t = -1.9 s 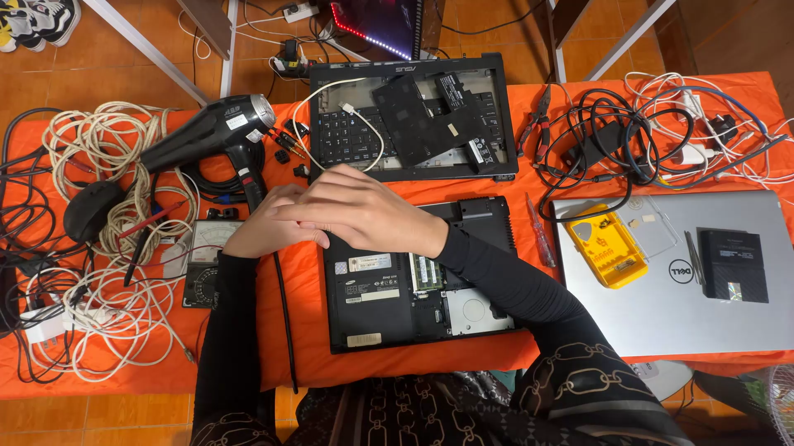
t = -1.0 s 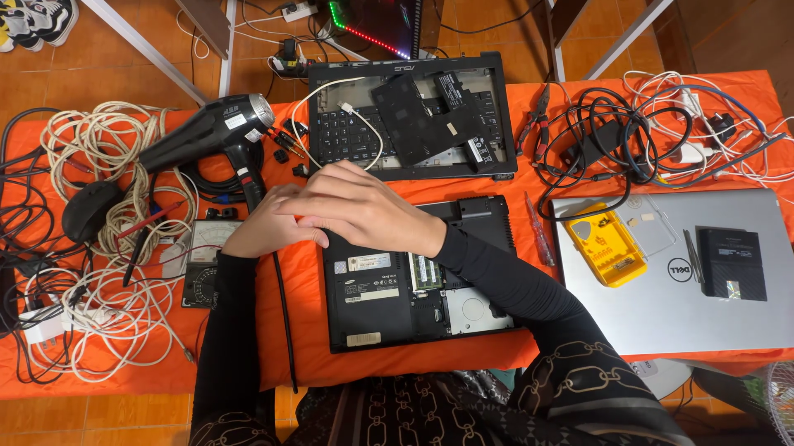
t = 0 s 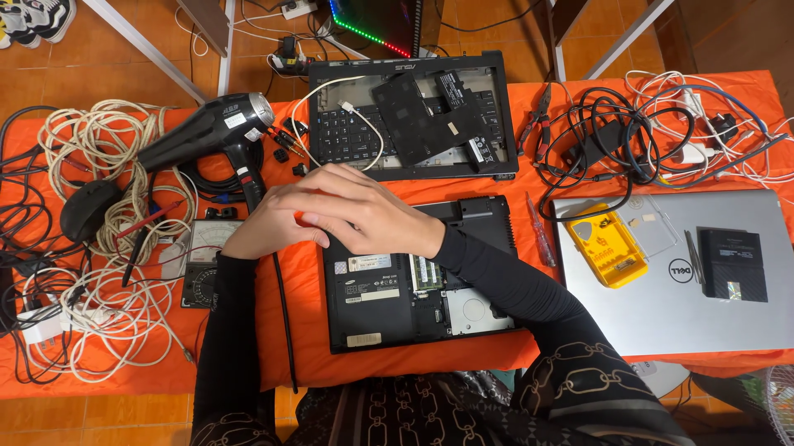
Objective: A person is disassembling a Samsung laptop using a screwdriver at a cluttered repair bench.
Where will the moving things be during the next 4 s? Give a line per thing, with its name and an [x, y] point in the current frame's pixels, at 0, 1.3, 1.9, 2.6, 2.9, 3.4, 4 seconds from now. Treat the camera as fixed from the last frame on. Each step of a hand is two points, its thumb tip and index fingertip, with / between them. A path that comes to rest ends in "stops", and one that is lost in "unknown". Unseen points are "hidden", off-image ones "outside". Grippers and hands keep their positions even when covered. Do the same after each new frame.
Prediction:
right hand: [307, 222]/[281, 203] [318, 218]/[282, 209] [313, 225]/[283, 208] [312, 230]/[285, 218] [312, 231]/[285, 216] stops

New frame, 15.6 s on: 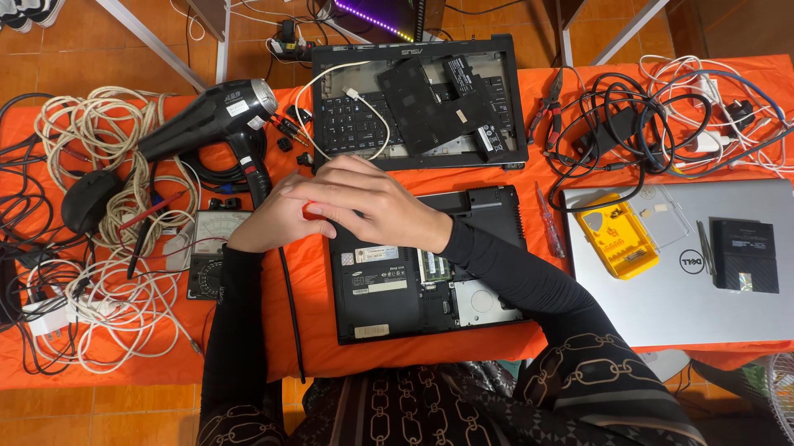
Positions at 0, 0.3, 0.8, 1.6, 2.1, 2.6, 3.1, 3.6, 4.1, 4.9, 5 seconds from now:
long screwdriver with yellow and red handle: hidden hidden hidden hidden [310, 196] [311, 197] [310, 192] [314, 180] [313, 178] [347, 164] [380, 149]
right hand: [315, 213]/[293, 190] [314, 214]/[291, 193] [314, 216]/[292, 195] [311, 214]/[290, 183] [310, 211]/[289, 183] [316, 206]/[289, 185] [311, 202]/[289, 178] [312, 193]/[291, 165] [309, 189]/[299, 163] [345, 169]/[336, 130] [386, 142]/[385, 97]

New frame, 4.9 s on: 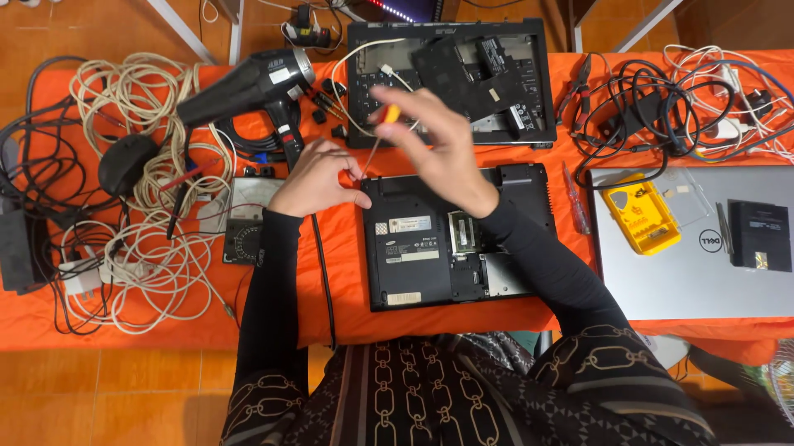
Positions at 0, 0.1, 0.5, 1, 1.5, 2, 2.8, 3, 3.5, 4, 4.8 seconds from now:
long screwdriver with yellow and red handle: [385, 126] [417, 114] [465, 108] [459, 111] [460, 111] [461, 111] [462, 112] [461, 113] [462, 113] [462, 114] [563, 107]
left hand: [368, 207]/[355, 182] [367, 207]/[356, 182] [364, 208]/[353, 184] [360, 208]/[350, 184] [359, 207]/[349, 183] [359, 207]/[348, 184] [358, 208]/[348, 185] [358, 209]/[348, 184] [358, 208]/[345, 185] [357, 209]/[346, 186] [362, 190]/[353, 179]
right hand: [383, 132]/[378, 91] [423, 107]/[426, 60] [489, 78]/[489, 50] [482, 82]/[479, 57] [480, 83]/[477, 57] [481, 82]/[477, 56] [480, 83]/[476, 57] [481, 83]/[477, 58] [482, 83]/[478, 57] [482, 84]/[478, 58] [604, 92]/[609, 67]

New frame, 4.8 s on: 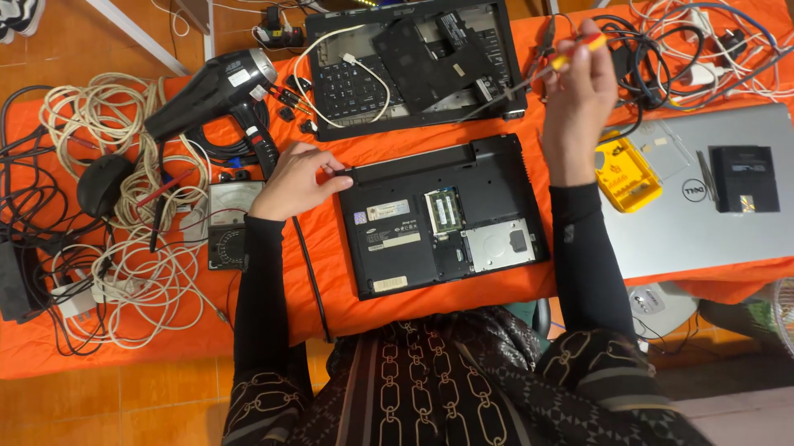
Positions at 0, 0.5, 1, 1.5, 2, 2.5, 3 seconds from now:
long screwdriver with yellow and red handle: [543, 72] [581, 176] [576, 183] [573, 188] [571, 194] [613, 194] [724, 163]
left hand: [349, 183]/[340, 172] [365, 245]/[334, 202] [367, 238]/[330, 209] [378, 237]/[335, 210] [377, 235]/[338, 204] stops
right hand: [583, 50]/[586, 23] [633, 172]/[627, 163] [623, 190]/[620, 182] [619, 194]/[618, 187] [618, 200]/[614, 190] [666, 209]/[652, 203] [785, 184]/[757, 181]

